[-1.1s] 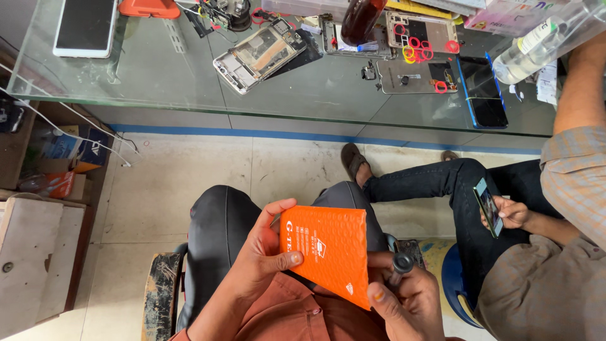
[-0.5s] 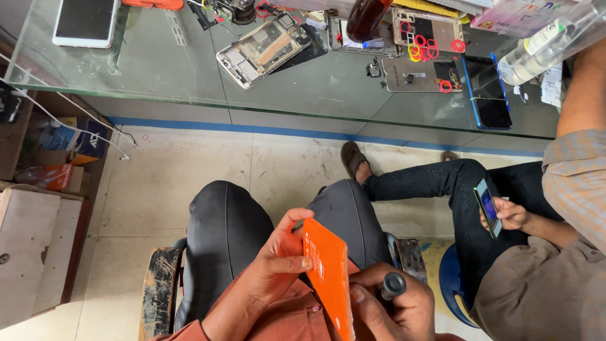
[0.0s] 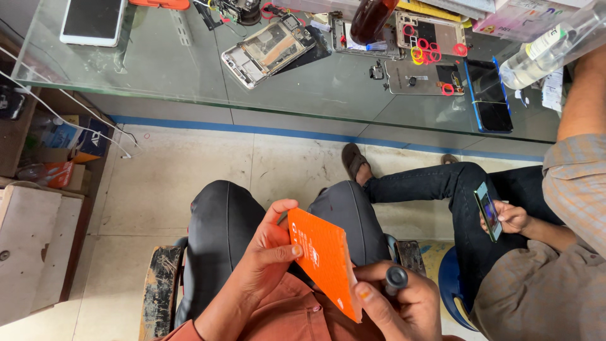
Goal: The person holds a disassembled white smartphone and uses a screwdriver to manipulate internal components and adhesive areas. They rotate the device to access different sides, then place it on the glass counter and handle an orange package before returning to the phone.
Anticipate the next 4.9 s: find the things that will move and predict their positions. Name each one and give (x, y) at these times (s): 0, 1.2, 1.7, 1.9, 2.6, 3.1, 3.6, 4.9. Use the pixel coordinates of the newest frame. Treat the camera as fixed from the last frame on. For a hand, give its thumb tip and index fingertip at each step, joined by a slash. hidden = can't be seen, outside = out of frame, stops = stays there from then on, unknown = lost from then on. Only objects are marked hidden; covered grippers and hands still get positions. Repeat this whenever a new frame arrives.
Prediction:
orange G-Tel padded package: (325, 260) (328, 95) (339, 97) (330, 97) stops
small black screwdriver: (394, 281) (383, 202) (391, 139) (366, 97) (346, 70) (359, 75) stops
left hand: (299, 252)/(296, 203) (309, 86)/(292, 41) (309, 85)/(304, 39) (305, 151)/(310, 136) (298, 228)/(303, 225) (301, 227)/(305, 223) (285, 234)/(289, 221) (266, 253)/(272, 242)
right hand: (363, 288)/(357, 282) (384, 207)/(380, 204) (388, 137)/(393, 129) (370, 98)/(373, 87) (346, 67)/(347, 58) (404, 102)/(411, 87) (583, 59)/(589, 51) (389, 283)/(383, 278)

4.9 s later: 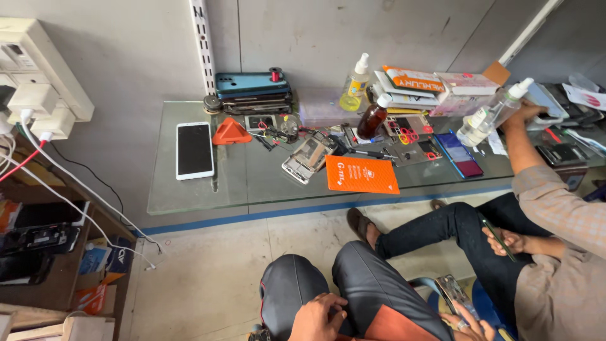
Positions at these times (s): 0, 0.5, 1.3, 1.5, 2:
smartphone with portrait photo case: hidden hidden hidden (430, 273) (378, 256)
left hand: (343, 316)/(343, 305) (337, 313)/(337, 301) (333, 302)/(332, 290) (349, 300)/(351, 284) (349, 244)/(399, 223)
right hand: (445, 317)/(438, 314) (453, 301)/(449, 292) (519, 292)/(523, 283) (473, 295)/(469, 286) (421, 283)/(398, 277)

